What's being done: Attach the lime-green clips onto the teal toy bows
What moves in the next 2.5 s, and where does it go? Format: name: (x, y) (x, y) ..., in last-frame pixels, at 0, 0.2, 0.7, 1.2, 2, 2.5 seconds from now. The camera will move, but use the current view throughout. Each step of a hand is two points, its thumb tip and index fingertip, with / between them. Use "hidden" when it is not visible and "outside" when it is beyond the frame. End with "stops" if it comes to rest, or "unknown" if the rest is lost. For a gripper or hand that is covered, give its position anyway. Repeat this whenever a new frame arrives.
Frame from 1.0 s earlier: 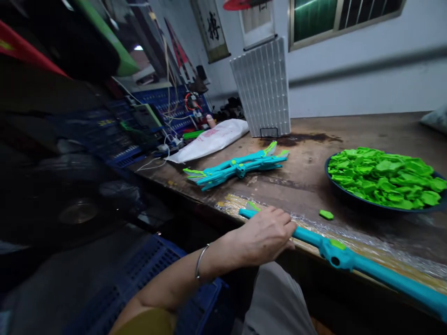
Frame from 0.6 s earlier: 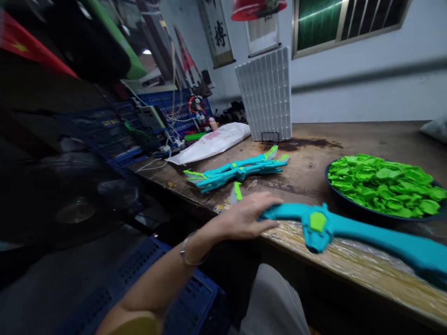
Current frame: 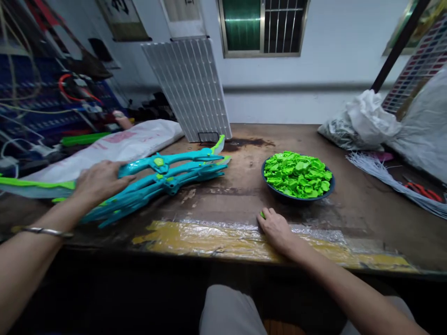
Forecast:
teal toy bow with green clips: (159, 165) (174, 170) (175, 174) hidden hidden hidden
left hand: (147, 165)/(131, 169) (157, 178)/(149, 175) (164, 184)/(158, 175) (177, 203)/(180, 204) (125, 205)/(126, 204) (128, 204)/(128, 206)

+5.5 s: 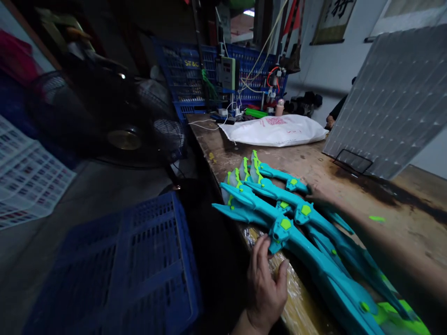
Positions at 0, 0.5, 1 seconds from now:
bunch of teal toy bows: (292, 214) (283, 232) (267, 278)
left hand: (282, 259)/(271, 238) (260, 273)/(241, 246) (251, 293)/(245, 272)
right hand: (308, 197)/(306, 192) (306, 214)/(293, 223) (302, 293)/(288, 260)

